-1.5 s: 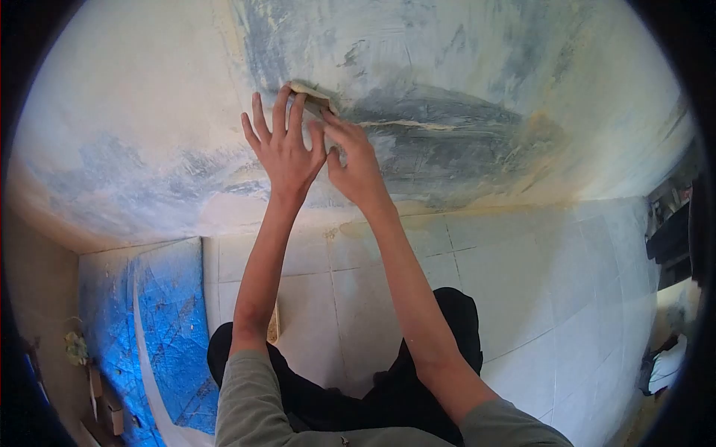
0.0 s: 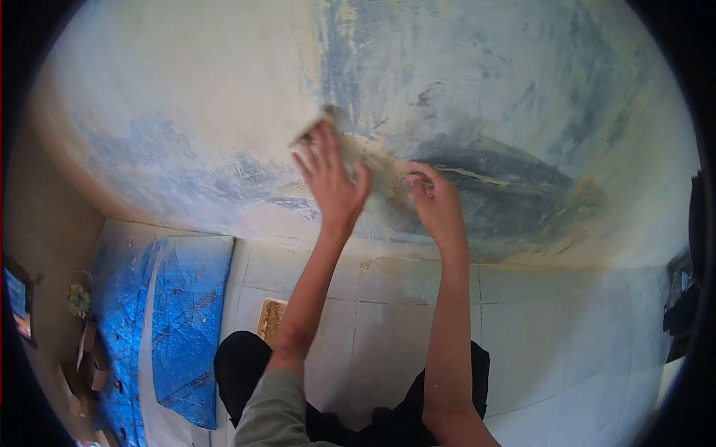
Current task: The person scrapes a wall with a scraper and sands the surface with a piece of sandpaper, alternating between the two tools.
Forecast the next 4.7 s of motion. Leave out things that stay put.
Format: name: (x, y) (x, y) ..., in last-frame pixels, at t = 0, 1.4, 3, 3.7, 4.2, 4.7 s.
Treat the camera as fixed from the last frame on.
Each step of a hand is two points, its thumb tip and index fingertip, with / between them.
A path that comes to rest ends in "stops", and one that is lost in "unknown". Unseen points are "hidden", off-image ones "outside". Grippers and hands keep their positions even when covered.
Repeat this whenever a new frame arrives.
folded piece of sandpaper: (317, 127) hidden hidden hidden hidden (317, 144)
left hand: (358, 164)/(336, 128) (357, 151)/(360, 123) (329, 181)/(318, 149) (309, 156)/(289, 123) (316, 159)/(312, 129) (340, 175)/(331, 136)
right hand: (415, 181)/(411, 166) (425, 369)/(454, 341) (422, 369)/(449, 341) (386, 381)/(378, 358) (389, 360)/(387, 336) (321, 335)/(320, 316)

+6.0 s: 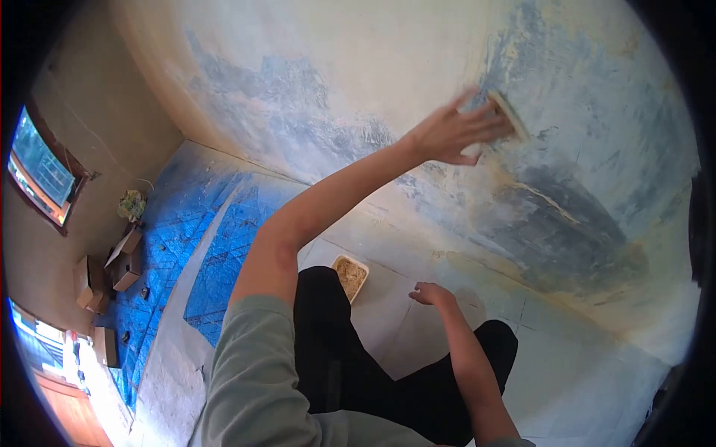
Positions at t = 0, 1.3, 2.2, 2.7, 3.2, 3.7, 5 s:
folded piece of sandpaper: (507, 116) (440, 41) (447, 32) (518, 71) outside (528, 32) (568, 13)
left hand: (474, 138)/(499, 104) (454, 87)/(462, 44) (465, 78)/(461, 35) (517, 124)/(528, 75) (486, 40)/outside (527, 81)/(531, 30) (573, 71)/(579, 22)
right hand: (410, 293)/(417, 289) (401, 294)/(409, 288) (403, 291)/(411, 289) (405, 290)/(413, 289) (401, 288)/(409, 285) (403, 287)/(412, 283) (403, 280)/(411, 282)

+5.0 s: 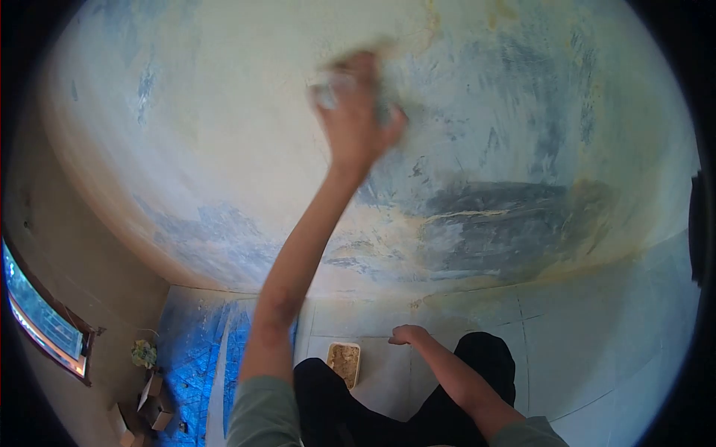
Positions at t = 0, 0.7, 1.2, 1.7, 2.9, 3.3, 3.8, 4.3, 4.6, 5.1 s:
folded piece of sandpaper: (358, 59) (367, 1) (451, 44) (425, 3) (411, 34) (393, 27) (437, 53) (406, 237) (391, 293) (397, 288)
left hand: (394, 105)/(370, 59) (405, 50)/(388, 1) (459, 96)/(470, 49) (438, 51)/(442, 5) (432, 91)/(415, 39) (432, 91)/(419, 41) (440, 98)/(444, 53) (413, 196)/(419, 181) (384, 284)/(386, 286) (393, 285)/(394, 287)
right hand: (389, 342)/(399, 339) (389, 336)/(398, 333) (393, 336)/(401, 333) (395, 334)/(403, 330) (399, 331)/(402, 326) (393, 330)/(402, 326) (396, 331)/(405, 327) (402, 331)/(407, 325) (403, 287)/(396, 285) (402, 288)/(399, 286)

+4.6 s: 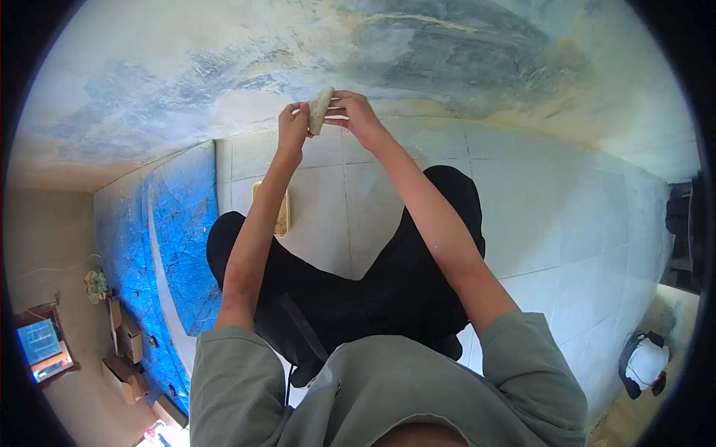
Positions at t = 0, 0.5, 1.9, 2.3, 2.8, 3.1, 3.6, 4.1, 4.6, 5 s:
folded piece of sandpaper: (319, 111) (327, 103) outside hidden hidden hidden hidden hidden hidden hidden
left hand: (309, 100)/(311, 103) (321, 99)/(323, 102) (304, 125)/(312, 120) (336, 123)/(347, 121) (326, 120)/(338, 119) (321, 121)/(333, 122) (327, 119)/(338, 119) stops
right hand: (334, 102)/(325, 101) (333, 102)/(329, 101) outside unknown

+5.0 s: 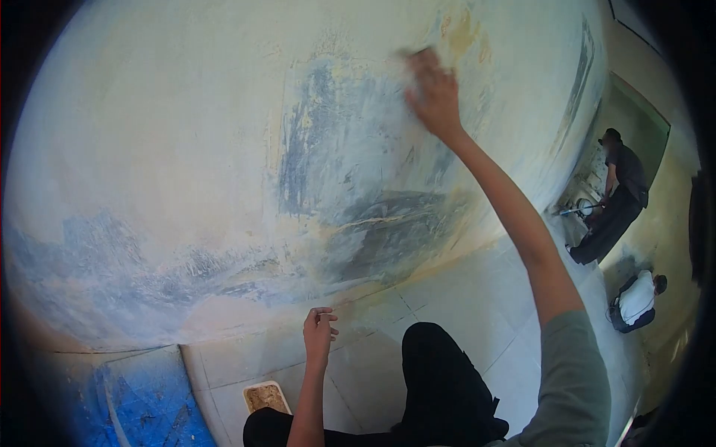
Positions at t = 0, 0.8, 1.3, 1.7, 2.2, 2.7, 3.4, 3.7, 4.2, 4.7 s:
folded piece of sandpaper: (417, 59) (319, 115) (317, 74) (278, 142) (279, 177) (290, 146) (314, 227) (334, 215) (312, 242) (312, 264)
right hand: (396, 101)/(403, 62) (338, 157)/(314, 129) (303, 153)/(285, 124) (302, 165)/(274, 141) (300, 197)/(276, 177) (296, 187)/(284, 160) (311, 249)/(305, 226) (323, 242)/(322, 219) (313, 265)/(309, 247) (318, 285)/(302, 271)

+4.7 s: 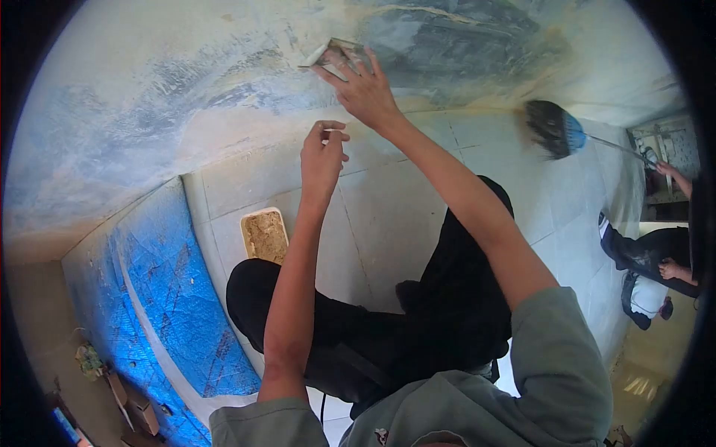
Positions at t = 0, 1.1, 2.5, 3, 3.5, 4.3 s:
folded piece of sandpaper: (332, 57) (307, 109) outside (307, 23) (280, 9) outside
left hand: (337, 132)/(343, 126) (287, 99)/(292, 91) (257, 127)/(273, 112) (260, 131)/(277, 114) (266, 130)/(282, 112) (272, 131)/(287, 113)
right hand: (339, 87)/(316, 65) (314, 107)/(306, 100) (316, 31)/outside (327, 62)/(297, 32) (303, 56)/(270, 26) (304, 7)/outside

